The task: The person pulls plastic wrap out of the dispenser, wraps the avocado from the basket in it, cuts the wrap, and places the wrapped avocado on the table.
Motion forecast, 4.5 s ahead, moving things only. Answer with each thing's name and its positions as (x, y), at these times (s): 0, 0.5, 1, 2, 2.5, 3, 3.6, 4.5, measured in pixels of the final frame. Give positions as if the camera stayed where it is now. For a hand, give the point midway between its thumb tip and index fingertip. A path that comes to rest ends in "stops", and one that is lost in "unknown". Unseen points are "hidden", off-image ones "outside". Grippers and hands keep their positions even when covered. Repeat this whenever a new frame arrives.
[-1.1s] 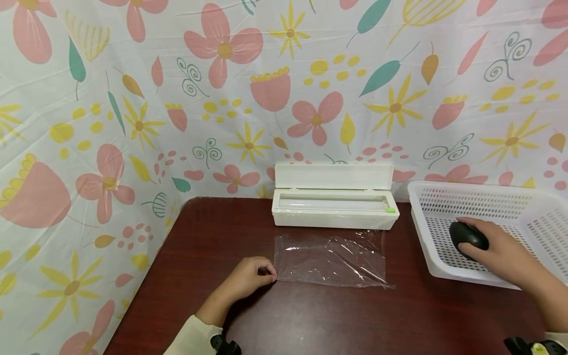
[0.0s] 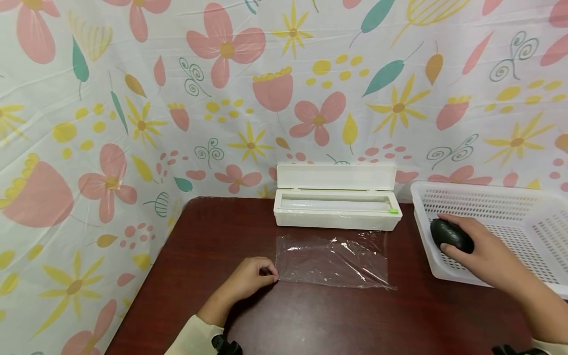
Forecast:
dark green avocado: (452, 238) (443, 239) (430, 240) (392, 245) (376, 249) (360, 250) (344, 249) (330, 247)
right hand: (448, 230) (438, 233) (425, 234) (390, 242) (375, 244) (360, 246) (345, 247) (333, 243)

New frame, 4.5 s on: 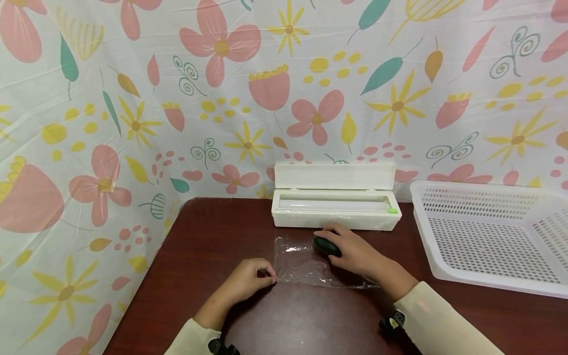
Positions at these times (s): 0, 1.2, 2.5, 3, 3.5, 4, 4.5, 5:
right hand: (331, 244) (333, 241) (362, 259) (378, 274) (390, 286) stops

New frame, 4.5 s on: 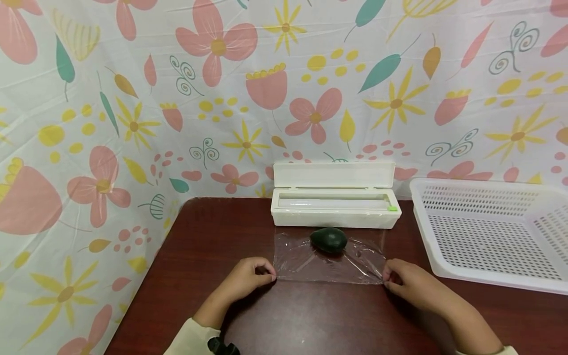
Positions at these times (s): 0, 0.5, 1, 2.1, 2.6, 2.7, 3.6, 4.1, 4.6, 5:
clear plastic wrap sheet: (329, 257) (329, 257) (329, 256) (329, 249) (329, 245) (329, 244) (329, 242) stops
left hand: (284, 278) (284, 276) (284, 274) (282, 261) (281, 253) (282, 252) (283, 237) (284, 232) (285, 228) (286, 227)
right hand: (394, 283) (391, 282) (393, 283) (393, 266) (393, 257) (394, 255) (395, 241) (394, 236) (394, 231) (392, 230)

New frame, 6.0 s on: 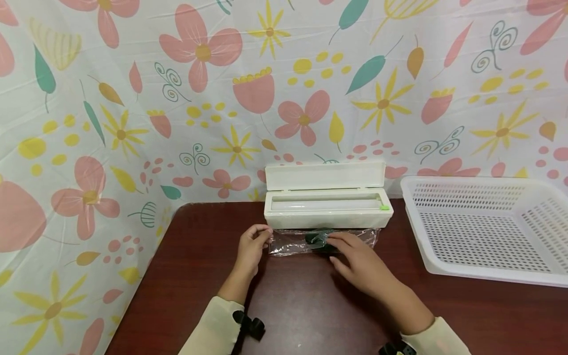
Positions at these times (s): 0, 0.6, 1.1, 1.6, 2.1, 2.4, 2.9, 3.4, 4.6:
left hand: (281, 230) (284, 222) (330, 238) (334, 235) (333, 233) stops
right hand: (338, 249) (331, 251) (333, 241) (335, 236) (336, 231) (338, 232) (334, 235) (335, 233) (337, 228)

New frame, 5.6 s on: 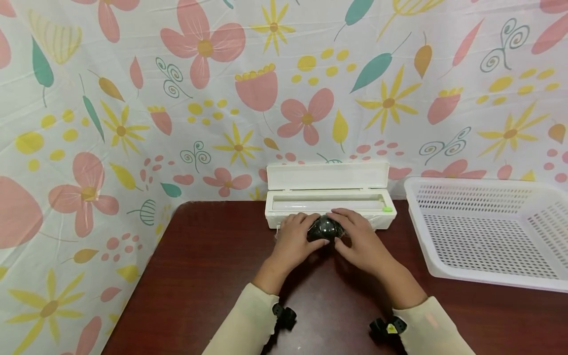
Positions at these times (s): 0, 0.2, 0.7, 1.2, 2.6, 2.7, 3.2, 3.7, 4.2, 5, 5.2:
dark green avocado: (326, 230) (325, 227) (325, 226) (326, 223) (326, 213) (326, 213) (327, 209) (326, 207) (326, 207) (325, 201) (325, 199)
clear plastic wrap sheet: (326, 230) (325, 227) (325, 226) (326, 223) (326, 213) (326, 213) (327, 209) (326, 207) (326, 207) (325, 201) (325, 199)
left hand: (334, 228) (332, 226) (331, 223) (335, 224) (331, 214) (330, 213) (330, 209) (330, 206) (329, 207) (329, 201) (328, 200)
right hand: (341, 225) (341, 226) (341, 224) (340, 221) (342, 213) (341, 211) (343, 209) (344, 206) (344, 207) (344, 201) (344, 199)

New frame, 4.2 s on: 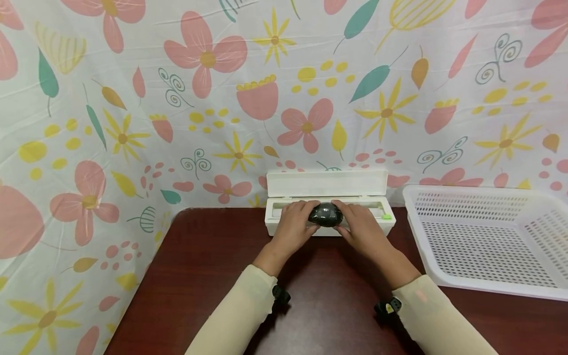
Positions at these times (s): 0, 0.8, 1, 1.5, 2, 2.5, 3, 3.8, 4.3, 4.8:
dark green avocado: (326, 215) (325, 208) (325, 206) (325, 205) (326, 202) (329, 197) (329, 196) (331, 197) (333, 198) (335, 203)
clear plastic wrap sheet: (326, 215) (325, 208) (325, 206) (325, 205) (326, 202) (329, 197) (329, 196) (331, 197) (333, 198) (335, 203)
left hand: (329, 214) (328, 208) (327, 207) (328, 206) (330, 202) (330, 199) (330, 197) (331, 196) (332, 197) (334, 203)
right hand: (343, 214) (343, 208) (343, 207) (344, 205) (346, 201) (349, 197) (351, 196) (355, 194) (358, 196) (360, 201)

